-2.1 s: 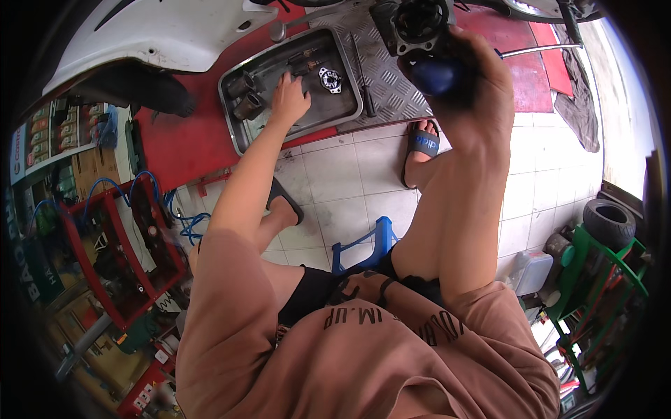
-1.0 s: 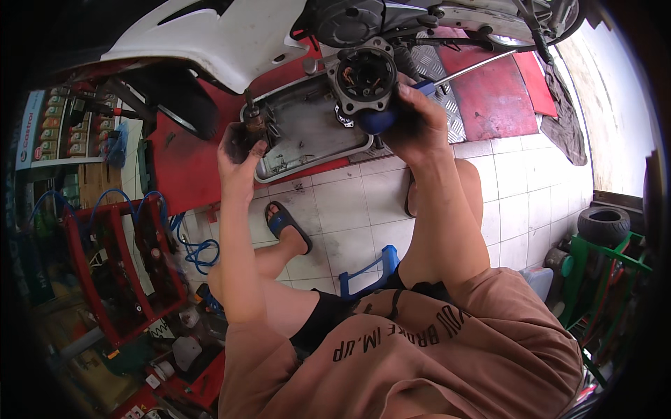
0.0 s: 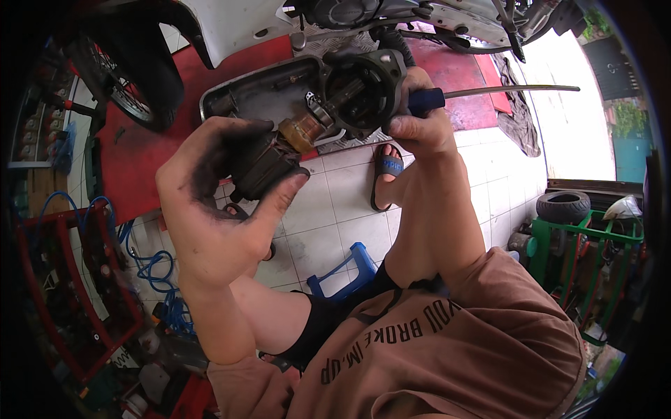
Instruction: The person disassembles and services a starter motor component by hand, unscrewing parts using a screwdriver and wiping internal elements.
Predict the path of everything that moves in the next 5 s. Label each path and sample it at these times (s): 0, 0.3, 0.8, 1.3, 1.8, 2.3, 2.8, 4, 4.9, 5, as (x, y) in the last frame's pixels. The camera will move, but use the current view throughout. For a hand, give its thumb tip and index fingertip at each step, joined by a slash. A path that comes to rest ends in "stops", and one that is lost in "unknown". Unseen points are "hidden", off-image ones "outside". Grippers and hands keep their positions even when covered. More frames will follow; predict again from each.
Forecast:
motor armature with copper commutator: (294, 138) (296, 137) (290, 137) (179, 126) (154, 135) (136, 172) (143, 156) (357, 124) (299, 194) (286, 263)
round motor end cap with brushes: (363, 92) (350, 96) (335, 98) (300, 131) (290, 133) (297, 130) (305, 131) stops
cylindrical flanged motor casing: (228, 125) (228, 125) (228, 125) (228, 125) (228, 125) (228, 125) (228, 125) (235, 123) (270, 176) (276, 184)
blue-handled screwdriver: (461, 93) (457, 95) (449, 94) (363, 87) (287, 96) (287, 94) (294, 101) (315, 127) stops
left hand: (296, 178)/(260, 134) (294, 175)/(264, 139) (289, 174)/(261, 136) (187, 133)/(177, 129) (167, 142)/(155, 140) (143, 166)/(133, 170) (160, 161)/(147, 160) (243, 131)/(229, 125) (295, 192)/(274, 159) (305, 198)/(283, 167)
right hand: (386, 133)/(400, 124) (375, 142)/(392, 127) (362, 135)/(382, 124) (308, 129)/(309, 126) (290, 132)/(305, 124) (296, 121)/(316, 118) (320, 113)/(337, 101) (363, 115)/(360, 110) (291, 124)/(301, 95) (272, 216)/(295, 155)

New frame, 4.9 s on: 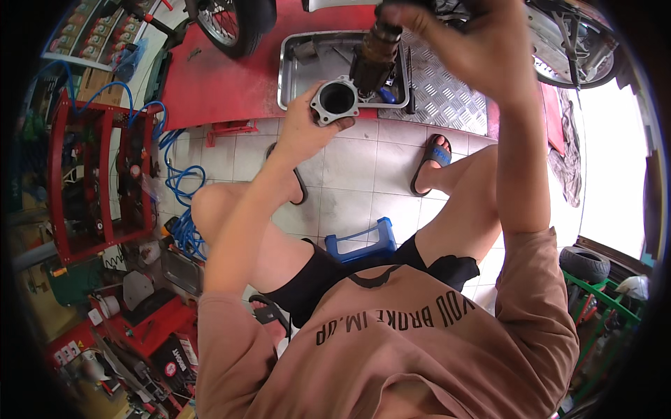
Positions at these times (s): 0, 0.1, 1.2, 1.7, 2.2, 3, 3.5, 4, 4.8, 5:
motor armature with copper commutator: (377, 52) (361, 61) (294, 90) (325, 77) (348, 68) (255, 199) (264, 190) (273, 173) (274, 170) (289, 147)
cylindrical flanged motor casing: (335, 102) (339, 107) (319, 111) (307, 103) (316, 127) (280, 163) (286, 165) (282, 168) (282, 164) (284, 163)
left hand: (353, 121)/(344, 89) (362, 126)/(351, 94) (352, 124)/(332, 98) (334, 121)/(309, 100) (345, 135)/(314, 113) (315, 160)/(275, 138) (308, 159)/(275, 141) (317, 163)/(286, 143) (307, 159)/(276, 140) (310, 159)/(281, 140)
right hand: (388, 2)/outside (376, 1)/outside (333, 54)/(348, 42) unknown

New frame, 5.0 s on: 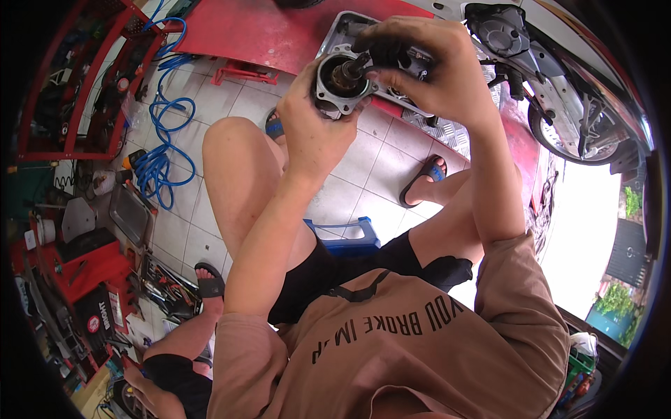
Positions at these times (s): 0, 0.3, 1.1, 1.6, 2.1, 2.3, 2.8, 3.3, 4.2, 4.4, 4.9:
motor armature with copper commutator: (347, 73) (351, 76) (338, 57) (360, 11) (361, 11) (371, 18) (433, 57) (465, 82) (454, 87) stops
round motor end cap with brushes: (400, 88) (400, 88) (400, 88) (400, 88) (398, 84) (407, 69) (514, 52) (502, 67) (490, 64) (488, 63) (480, 63)
cylindrical flanged motor casing: (341, 84) (344, 88) (331, 71) (352, 24) (352, 23) (361, 29) (409, 66) (439, 83) (427, 89) stops
left hand: (361, 95)/(344, 62) (365, 101)/(349, 67) (360, 80)/(344, 59) (368, 36)/(359, 23) (367, 36)/(360, 22) (375, 40)/(361, 24) (432, 78)/(403, 38) (462, 94)/(435, 66) (450, 102)/(416, 76) (447, 105)/(421, 83) (443, 107)/(428, 82)
right hand: (377, 76)/(365, 36) (380, 80)/(371, 44) (414, 29)/(418, 35) (411, 103)/(411, 84) (404, 101)/(396, 72) (406, 87)/(411, 56) (478, 95)/(497, 42) (471, 118)/(484, 57) (467, 121)/(471, 54) (465, 122)/(468, 54) (460, 123)/(460, 58)

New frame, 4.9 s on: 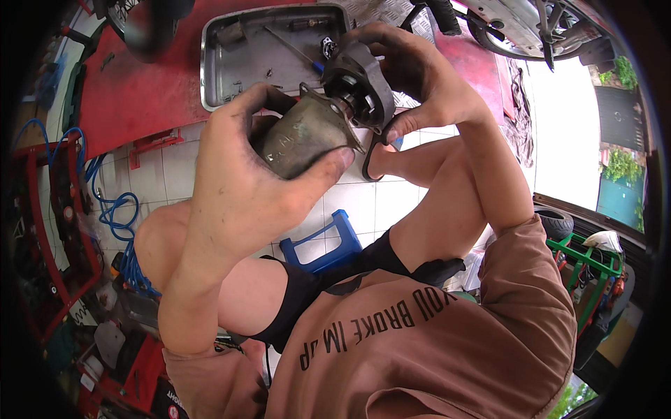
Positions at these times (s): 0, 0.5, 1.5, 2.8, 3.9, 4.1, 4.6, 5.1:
round motor end cap with brushes: (360, 86) (355, 91) (341, 112) (382, 115) (357, 103) (361, 101) (349, 105) (341, 110)
cylindrical flanged motor casing: (306, 136) (308, 146) (275, 138) (307, 105) (277, 128) (273, 127) (262, 131) (265, 133)
left hand: (339, 154)/(305, 118) (336, 161)/(300, 111) (293, 159)/(265, 85) (308, 140)/(263, 53) (308, 156)/(281, 96) (306, 154)/(274, 95) (293, 164)/(265, 96) (291, 163)/(269, 99)
right hand: (380, 140)/(343, 40) (375, 138)/(352, 47) (347, 141)/(317, 81) (390, 118)/(328, 66) (347, 154)/(334, 72) (347, 153)/(335, 69) (339, 158)/(327, 70) (333, 156)/(324, 75)

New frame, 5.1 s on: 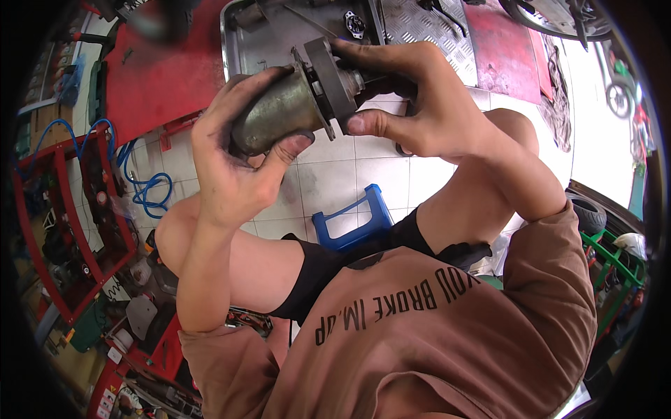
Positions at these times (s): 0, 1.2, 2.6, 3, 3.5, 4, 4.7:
round motor end cap with brushes: (334, 84) (334, 98) (325, 92) (334, 80) (335, 89) (344, 100) (370, 97)
cylindrical flanged motor casing: (279, 111) (288, 115) (292, 111) (306, 104) (309, 117) (322, 125) (350, 125)
left hand: (306, 139)/(280, 77) (318, 134)/(293, 86) (313, 117)/(298, 94) (292, 74)/(306, 85) (308, 59)/(338, 91) (319, 74)/(342, 100) (337, 76)/(354, 104)
right hand: (349, 132)/(336, 49) (340, 130)/(336, 80) (313, 106)/(305, 84) (322, 82)/(319, 80) (327, 106)/(323, 80) (337, 59)/(337, 46) (361, 46)/(354, 28)

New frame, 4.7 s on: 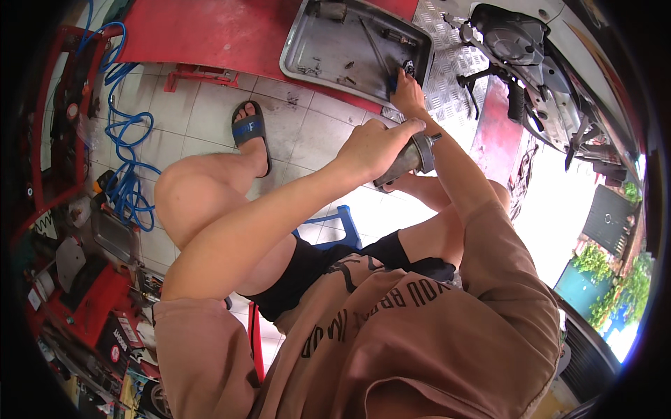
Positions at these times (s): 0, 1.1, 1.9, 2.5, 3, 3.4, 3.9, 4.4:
blue-handled screwdriver: (382, 63) (378, 80) (374, 79) (371, 79) (371, 78) (367, 76) (363, 71) (358, 67)
left hand: (412, 126)/(404, 148) (419, 128)/(403, 159) (415, 126)/(396, 156) (412, 125)/(398, 154) (417, 123)/(394, 156) (415, 124)/(397, 159) (414, 125)/(393, 159) (407, 130)/(400, 141)
right hand: (397, 88)/(400, 71) (401, 96)/(406, 87) unknown

